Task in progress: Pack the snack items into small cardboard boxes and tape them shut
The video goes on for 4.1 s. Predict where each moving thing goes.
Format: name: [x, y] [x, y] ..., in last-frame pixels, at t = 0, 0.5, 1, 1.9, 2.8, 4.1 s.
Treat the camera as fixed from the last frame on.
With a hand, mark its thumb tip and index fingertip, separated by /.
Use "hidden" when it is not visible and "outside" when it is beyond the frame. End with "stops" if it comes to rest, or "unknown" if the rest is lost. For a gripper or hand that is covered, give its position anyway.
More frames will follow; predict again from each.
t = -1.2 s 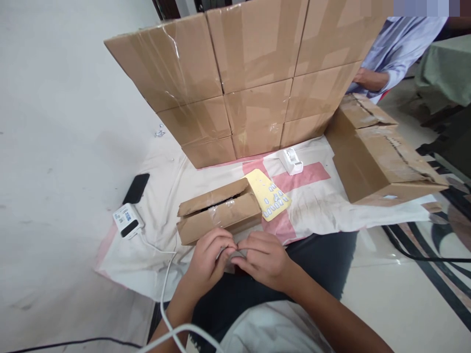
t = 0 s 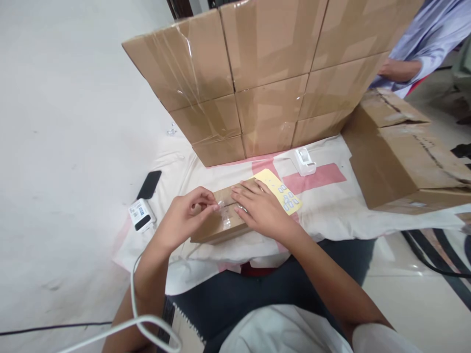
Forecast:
small cardboard box: [224, 213] [226, 214] [225, 214] [225, 214] [237, 208] [237, 207]
strip of clear tape: [220, 205] [222, 208] [224, 209] [223, 202] [238, 200] [238, 200]
left hand: [218, 205]/[214, 202] [221, 212]/[220, 191] [226, 212]/[225, 184] [226, 201]/[225, 184] [222, 203]/[221, 190] [222, 203]/[221, 192]
right hand: [236, 207]/[231, 198] [237, 208]/[231, 199] [237, 207]/[232, 201] [237, 207]/[233, 202] [286, 188]/[279, 186] [283, 188]/[280, 191]

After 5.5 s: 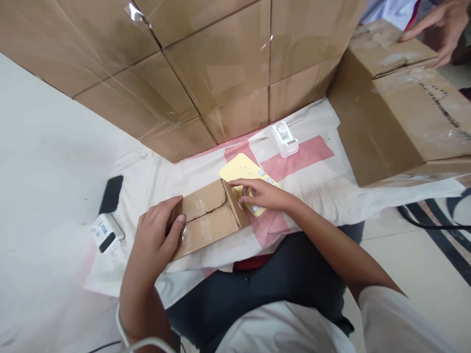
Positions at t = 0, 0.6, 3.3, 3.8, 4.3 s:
small cardboard box: [208, 217] [208, 221] [370, 97] stops
small cardboard box: hidden hidden hidden [125, 104] [47, 93]
yellow snack box: hidden hidden [119, 123] [79, 122] [28, 121]
left hand: [182, 217]/[183, 200] [182, 218]/[183, 200] [113, 163]/[109, 161] unknown
right hand: [239, 201]/[227, 186] [241, 211]/[228, 186] [265, 158]/[280, 161] [98, 119]/[113, 91] [52, 118]/[59, 118]

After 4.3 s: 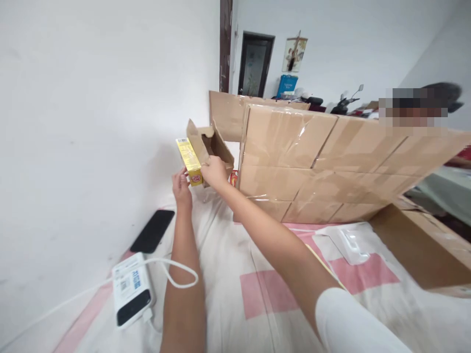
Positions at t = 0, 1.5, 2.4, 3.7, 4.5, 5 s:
small cardboard box: [212, 152] [342, 322] [339, 302] [318, 300] [358, 336] [355, 331]
yellow snack box: [189, 161] hidden [313, 283] [311, 284] [319, 317] [304, 306]
left hand: [188, 175]/[188, 170] outside/[326, 292] [300, 293]/[291, 266] [319, 338]/[315, 301] outside/[292, 303] [290, 332]/[274, 299]
right hand: [201, 164]/[200, 164] [379, 348]/[376, 327] [372, 323]/[382, 329] [373, 318]/[373, 318] [405, 318]/[384, 326] [394, 307]/[376, 317]

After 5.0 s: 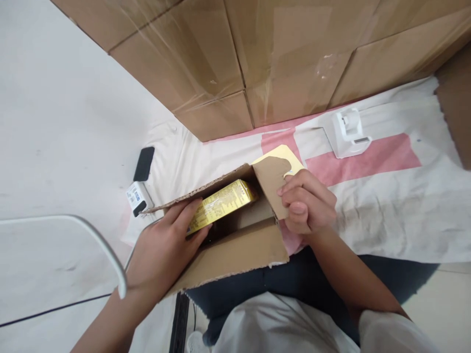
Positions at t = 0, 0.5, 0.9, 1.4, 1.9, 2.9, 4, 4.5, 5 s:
small cardboard box: [224, 224] [228, 220] [218, 223] [220, 214] [212, 209] [213, 206] [222, 201] stops
yellow snack box: [221, 204] [195, 213] [218, 212] [217, 204] [216, 201] [221, 200] hidden hidden hidden
left hand: [201, 221]/[197, 201] [159, 241]/[158, 205] [199, 228]/[198, 212] [199, 217]/[198, 203] [178, 228]/[180, 212] [167, 212]/[169, 186] [222, 227]/[214, 197] stops
right hand: [294, 202]/[285, 210] [290, 200]/[283, 208] [283, 201]/[280, 212] [280, 200]/[280, 212] [276, 198]/[275, 210] [264, 230]/[246, 198] [386, 123]/[373, 133] [354, 128]/[357, 135] [353, 132]/[374, 138]

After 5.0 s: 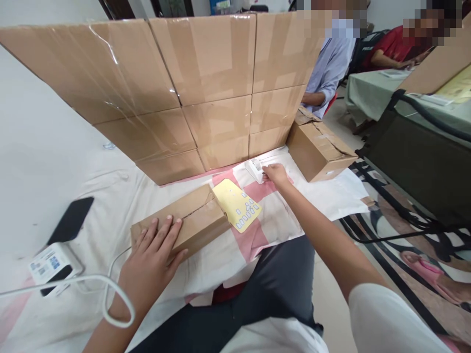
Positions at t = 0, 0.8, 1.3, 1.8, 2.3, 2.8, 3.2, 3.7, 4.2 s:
small cardboard box: [184, 224] [185, 221] [181, 224] [181, 224] [181, 224] [185, 226] [191, 227] [194, 228] [189, 226]
strip of clear tape: hidden [266, 180] [219, 245] [207, 250] [203, 203] [206, 196] [210, 204] [210, 211] [206, 209]
left hand: [185, 248]/[180, 220] [183, 247]/[181, 218] [211, 258]/[206, 233] [198, 255]/[201, 248] [192, 197]/[196, 184] [212, 204]/[216, 179] [211, 201]/[212, 186] [202, 198]/[203, 203] [206, 195]/[201, 190]
right hand: [261, 169]/[269, 171] [268, 180]/[270, 187] [218, 250]/[237, 264] [197, 264]/[221, 270] [228, 219]/[242, 221] [228, 217]/[240, 218] [249, 208]/[257, 210] [237, 204]/[236, 200] [219, 203]/[208, 199]

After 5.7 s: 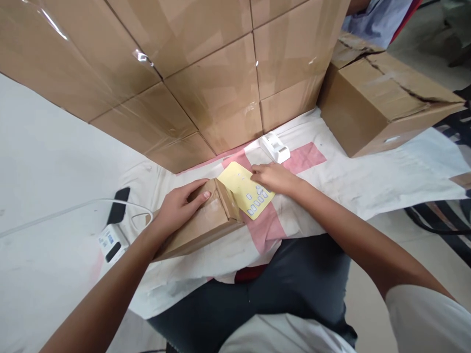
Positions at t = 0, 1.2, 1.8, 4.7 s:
small cardboard box: [199, 222] [200, 223] [204, 220] outside
left hand: [209, 192]/[209, 182] [208, 193]/[208, 183] [202, 202]/[207, 191] [161, 184]/[161, 178]
right hand: [260, 177]/[257, 182] [261, 175]/[255, 175] [233, 209]/[229, 214] [446, 213]/outside

